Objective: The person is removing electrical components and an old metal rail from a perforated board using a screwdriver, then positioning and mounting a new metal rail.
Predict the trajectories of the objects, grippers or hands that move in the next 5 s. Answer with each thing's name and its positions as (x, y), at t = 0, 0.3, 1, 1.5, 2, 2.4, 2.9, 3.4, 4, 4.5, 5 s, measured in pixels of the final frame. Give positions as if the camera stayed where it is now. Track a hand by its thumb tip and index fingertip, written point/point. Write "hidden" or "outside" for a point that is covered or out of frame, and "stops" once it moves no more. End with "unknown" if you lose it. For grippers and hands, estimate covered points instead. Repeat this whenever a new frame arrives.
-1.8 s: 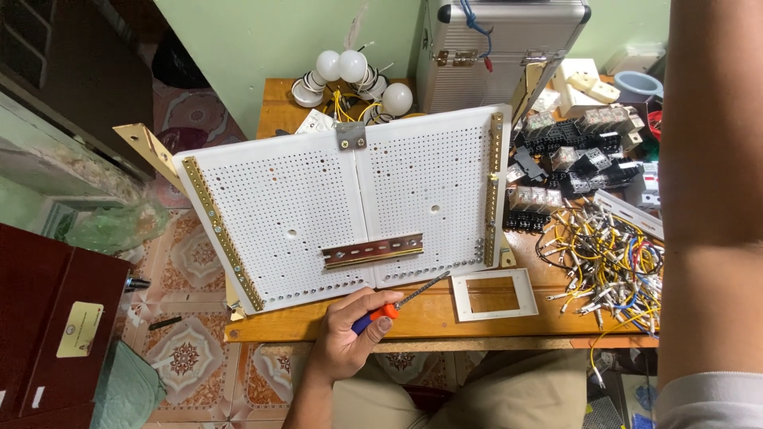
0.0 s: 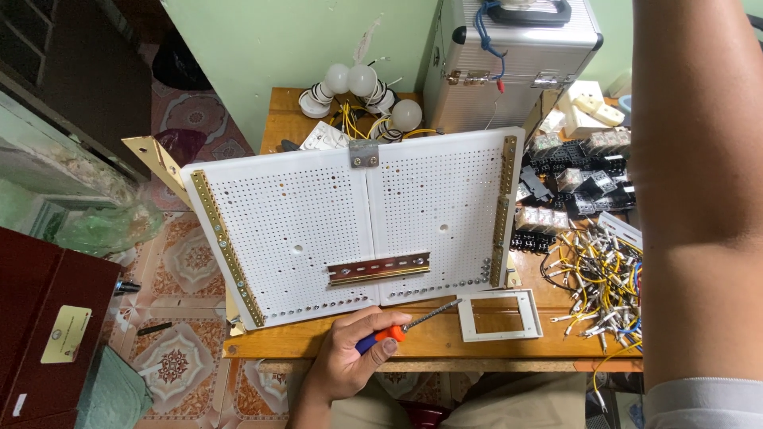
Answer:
screwdriver with blue and orange handle: (399, 330) (395, 324) (525, 372) (602, 392) (597, 395) (681, 414) outside outside (758, 399) outside (538, 422)
left hand: (395, 342)/(409, 321) (388, 342)/(403, 314) (474, 384)/(453, 337) (261, 276)/(206, 263) (276, 290)/(213, 275) (386, 312)/(362, 296) (383, 291)/(367, 282) (383, 291)/(371, 286) (382, 296)/(368, 289) stops

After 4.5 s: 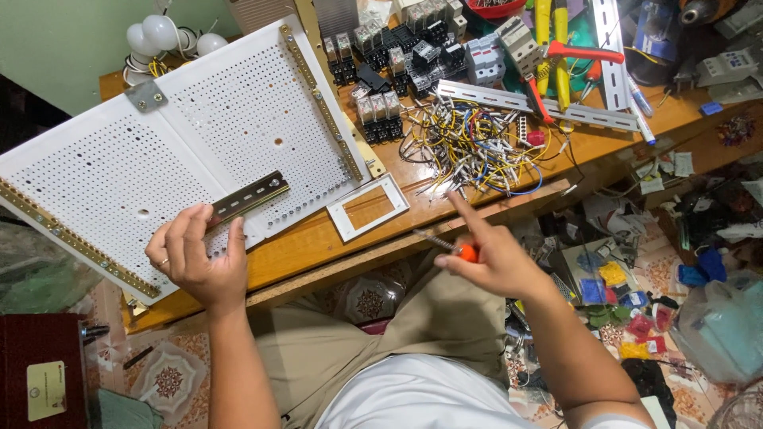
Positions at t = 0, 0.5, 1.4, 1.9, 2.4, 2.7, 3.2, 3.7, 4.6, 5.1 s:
screwdriver with blue and orange handle: (463, 250) (419, 272) (357, 258) (308, 210) (301, 207) (276, 229) (275, 222) (275, 231) (263, 223) (264, 221)
left hand: (236, 215)/(212, 209) (235, 215)/(211, 211) (237, 212)/(211, 207) (279, 191)/(271, 181) stops
right hand: (445, 267)/(448, 195) (407, 285)/(413, 213) (370, 272)/(355, 247) (319, 214)/(321, 215) (311, 216)/(310, 216) (256, 232)/(255, 208) (275, 242)/(250, 235) (279, 241)/(247, 245) (262, 251)/(249, 239) (269, 239)/(235, 241)

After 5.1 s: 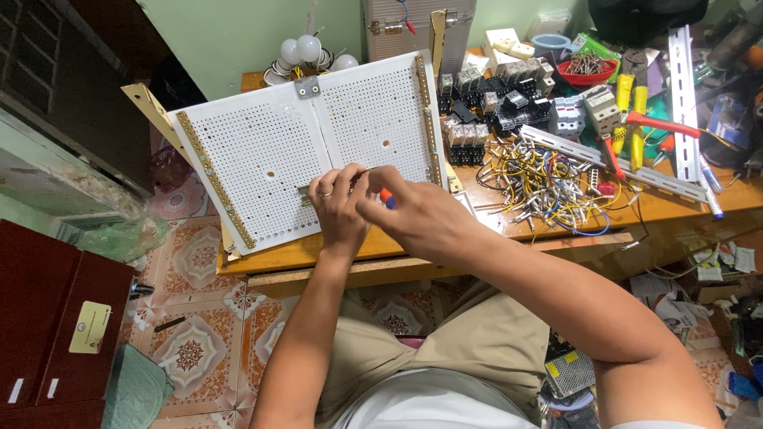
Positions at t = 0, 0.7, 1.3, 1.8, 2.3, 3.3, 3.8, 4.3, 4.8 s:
right hand: (383, 210)/(359, 205) (382, 207)/(366, 205) (387, 204)/(368, 196) (388, 204)/(367, 195) (389, 207)/(365, 198) (383, 210)/(371, 201) (386, 209)/(379, 198) (389, 211)/(376, 200) (391, 209)/(372, 196)

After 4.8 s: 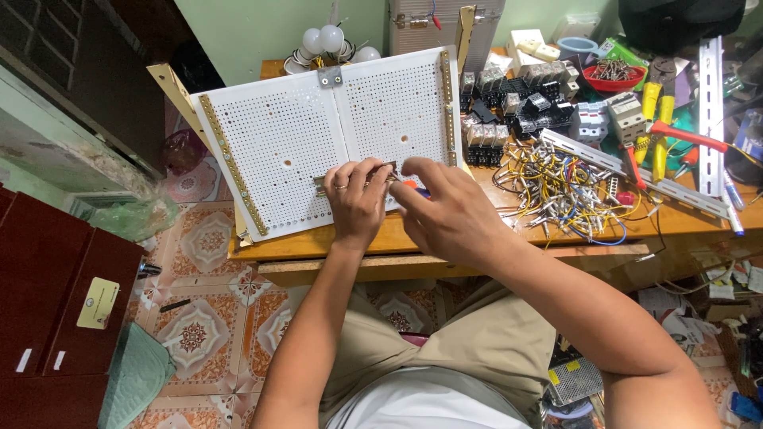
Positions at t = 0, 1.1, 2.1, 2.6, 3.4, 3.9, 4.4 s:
screwdriver with blue and orange handle: (410, 185) (405, 186) (422, 185) (425, 179) (415, 184) (418, 184) (425, 185)
short brass-colored slotted metal rail: (355, 178) (366, 157) (357, 170) (353, 177) stops
left hand: (388, 179)/(389, 169) (397, 160)/(387, 166) (397, 169)/(388, 165) (391, 180)/(387, 155) (394, 181)/(393, 157) (386, 167)/(389, 176) (399, 165)/(386, 166)
right hand: (408, 204)/(390, 190) (407, 207)/(398, 199) (412, 194)/(398, 185) (423, 187)/(416, 184) (420, 196)/(415, 197) (425, 197)/(421, 199) (429, 196)/(422, 197)

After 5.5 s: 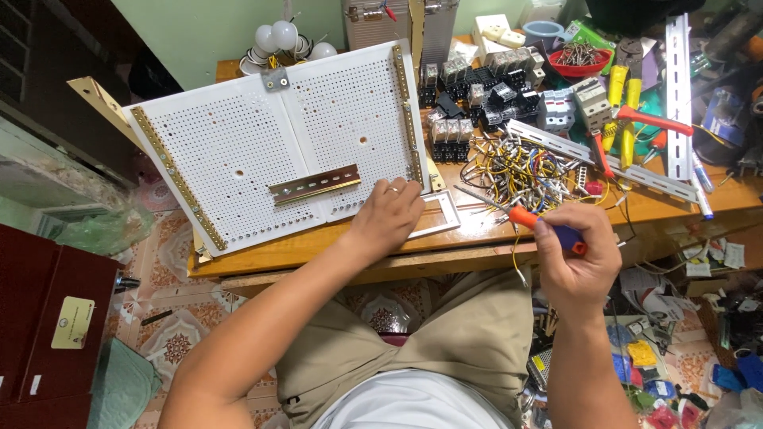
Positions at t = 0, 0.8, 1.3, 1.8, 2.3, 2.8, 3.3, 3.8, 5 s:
screwdriver with blue and orange handle: (522, 216) (385, 229) (307, 218) (304, 217) (288, 225) (269, 243) (272, 237) (271, 229) hidden
left hand: (419, 205)/(413, 211) (309, 208)/(274, 181) (301, 204)/(278, 178) (300, 205)/(277, 178) (299, 204)/(277, 178) (291, 205)/(278, 177) stops
right hand: (540, 218)/(548, 220) (399, 242)/(401, 238) (318, 223)/(313, 226) (315, 223)/(309, 225) (293, 236)/(285, 235) (276, 250)/(247, 251) (284, 253)/(256, 245) (269, 251)/(260, 230) (280, 237)/(259, 223)

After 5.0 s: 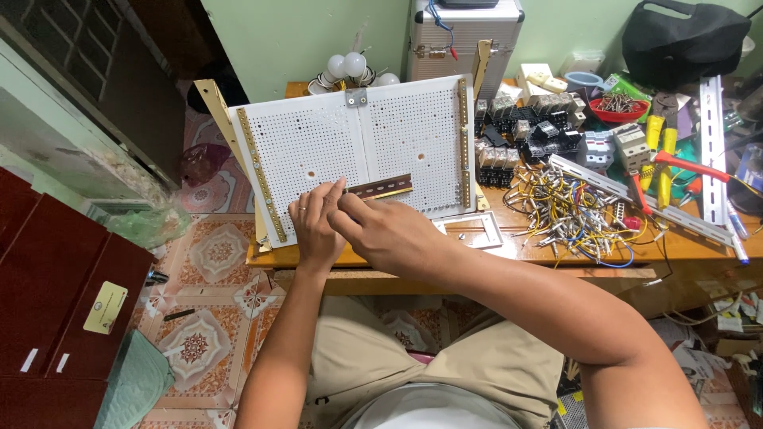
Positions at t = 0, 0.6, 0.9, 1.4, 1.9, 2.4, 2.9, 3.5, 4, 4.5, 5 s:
screwdriver with blue and orange handle: hidden (354, 221) (356, 220) (359, 216) (357, 221) (358, 225) (359, 230) (363, 235) (370, 233) (367, 232) (366, 227)
right hand: (351, 227)/(334, 214) (350, 232)/(331, 221) (360, 230)/(338, 223) (363, 226)/(349, 221) (362, 231)/(343, 225) (348, 242)/(345, 233) (350, 236)/(336, 230) (355, 243)/(339, 237) (361, 243)/(346, 235) (361, 243)/(352, 237) (361, 243)/(353, 237)

